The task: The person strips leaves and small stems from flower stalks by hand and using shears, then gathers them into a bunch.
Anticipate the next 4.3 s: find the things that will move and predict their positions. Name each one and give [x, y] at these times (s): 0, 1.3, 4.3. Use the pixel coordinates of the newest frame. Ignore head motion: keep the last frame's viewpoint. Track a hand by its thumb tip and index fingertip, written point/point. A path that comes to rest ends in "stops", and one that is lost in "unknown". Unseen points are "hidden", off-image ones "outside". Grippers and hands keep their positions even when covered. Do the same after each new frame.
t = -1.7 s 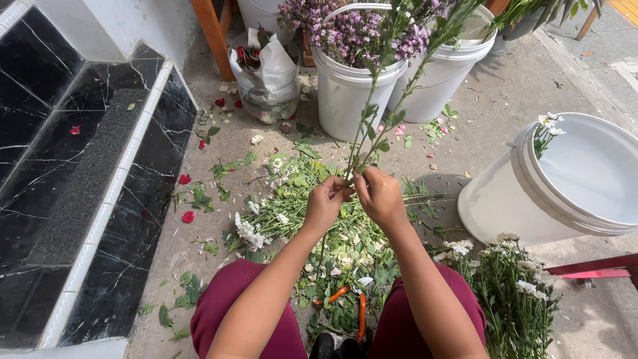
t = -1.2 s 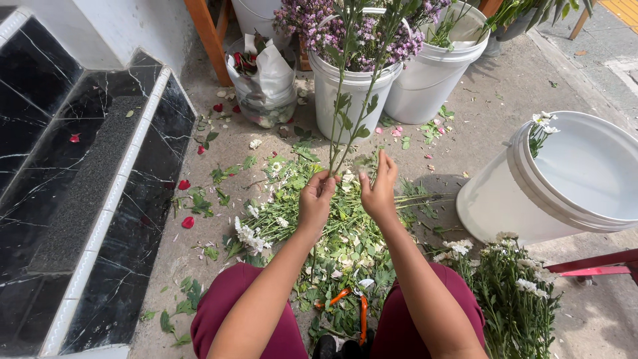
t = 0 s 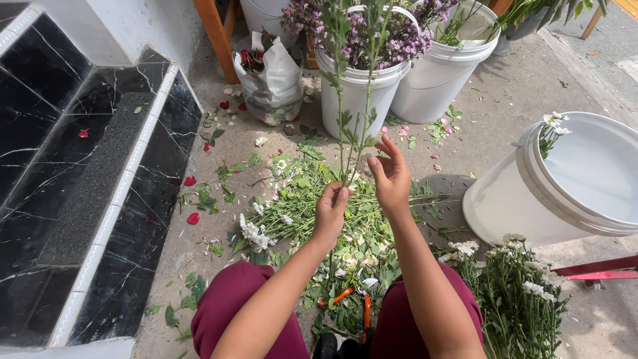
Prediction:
left hand: [345, 195]/[351, 192] [351, 210]/[350, 210] unknown
right hand: [370, 165]/[382, 144] [339, 198]/[355, 171] [425, 320]/[436, 308]

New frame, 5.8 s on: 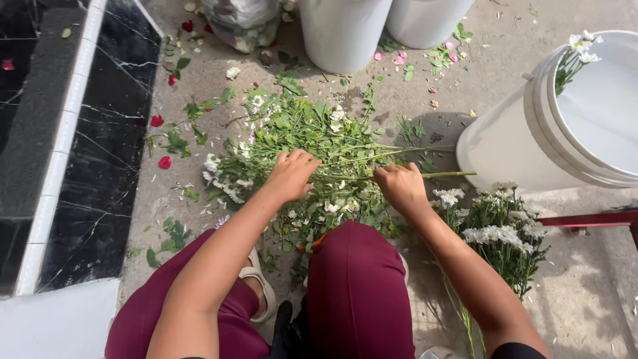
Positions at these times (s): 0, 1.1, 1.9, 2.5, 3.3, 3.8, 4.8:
bushy white chrysanthemum stalk: [334, 177] [211, 75] [302, 55] [253, 59] [233, 63] [264, 81] [255, 78]
left hand: [312, 194]/[318, 172] [274, 153]/[263, 144] [293, 138]/[283, 142] [260, 128]/[268, 134] [246, 136]/[271, 129] [279, 148]/[293, 170] [274, 146]/[278, 143]
right hand: [375, 181]/[382, 182] [289, 158]/[277, 167] [294, 133]/[286, 126] [272, 145]/[269, 130] [270, 154]/[266, 157] [292, 146]/[274, 125] [303, 136]/[336, 88]

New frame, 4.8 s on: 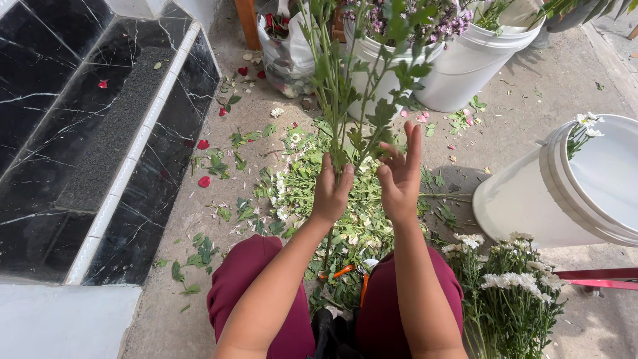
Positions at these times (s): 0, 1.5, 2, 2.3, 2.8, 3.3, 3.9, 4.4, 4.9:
bushy white chrysanthemum stalk: [347, 120] [379, 129] [365, 118] [364, 120] [367, 112] [366, 110] [368, 109] [405, 112] [401, 108]
left hand: [353, 174]/[353, 173] [372, 186]/[362, 180] [363, 181]/[356, 175] [359, 181]/[350, 172] [353, 175]/[353, 161] [351, 172]/[355, 161] [355, 175]/[356, 166] [364, 178]/[366, 174] [360, 179]/[363, 175]
right hand: [381, 168]/[414, 134] [393, 163]/[392, 163] [354, 171]/[358, 168] [350, 175]/[371, 172] [407, 150]/[428, 125] [351, 171]/[346, 170] [379, 125]/[386, 115] [466, 118]/[478, 107] [414, 127]/[417, 125]

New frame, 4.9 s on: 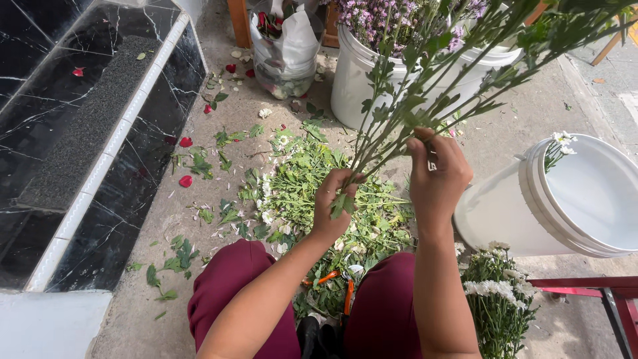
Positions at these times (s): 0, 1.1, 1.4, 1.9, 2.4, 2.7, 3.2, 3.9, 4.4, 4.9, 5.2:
bushy white chrysanthemum stalk: [401, 122] [380, 121] [374, 122] [360, 120] [369, 123] [384, 128] [392, 134] [376, 135] [336, 118] [342, 111] [351, 110]
left hand: [355, 189]/[359, 185] [354, 180]/[356, 175] [354, 181]/[355, 175] [353, 177]/[353, 170] [355, 181]/[356, 176] [362, 185]/[364, 181] [358, 191]/[363, 187] [340, 190]/[343, 186] [337, 179]/[330, 169] [342, 185]/[335, 172] [342, 186]/[335, 169]
right hand: [415, 142]/[417, 140] [374, 153]/[378, 160] [387, 140]/[387, 127] [359, 148]/[375, 139] [370, 156]/[372, 148] [374, 162]/[374, 155] [381, 166]/[379, 170] [385, 163]/[369, 175] [353, 161]/[363, 141] [347, 140]/[361, 105] [354, 145]/[373, 110]

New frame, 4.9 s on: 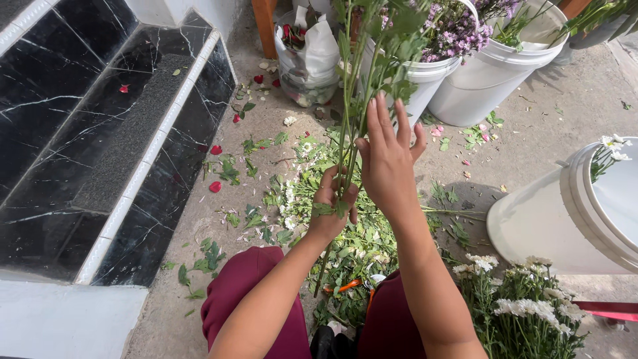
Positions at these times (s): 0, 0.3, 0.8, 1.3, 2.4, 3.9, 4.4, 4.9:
bushy white chrysanthemum stalk: [357, 115] [366, 114] [339, 123] [312, 161] [371, 145] hidden hidden outside
left hand: [357, 189]/[351, 176] [357, 190]/[350, 174] [343, 204]/[336, 184] [325, 227]/[321, 206] [363, 224]/[353, 212] unknown
right hand: [360, 144]/[373, 109] [366, 149]/[384, 113] [348, 168]/[370, 136] [372, 227]/[392, 187] [361, 200]/[370, 174] [456, 258]/[473, 238] unknown

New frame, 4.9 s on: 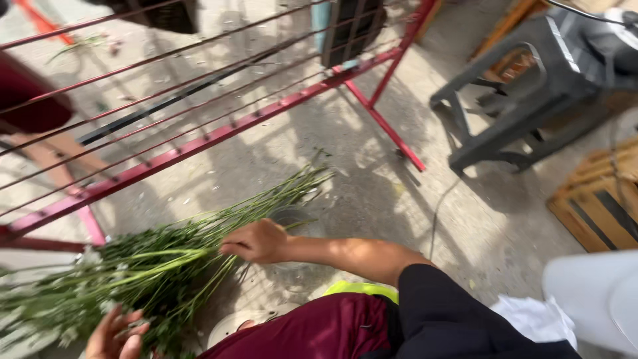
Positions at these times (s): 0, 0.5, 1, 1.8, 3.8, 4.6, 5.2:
bushy white chrysanthemum stalk: [150, 264] [102, 251] [215, 230] [219, 220] hidden hidden hidden
left hand: [136, 344]/[118, 313] outside outside outside outside outside unknown
right hand: [225, 255]/[226, 258] [244, 201]/[248, 207] [291, 192]/[279, 186] [267, 182]/[265, 182] unknown

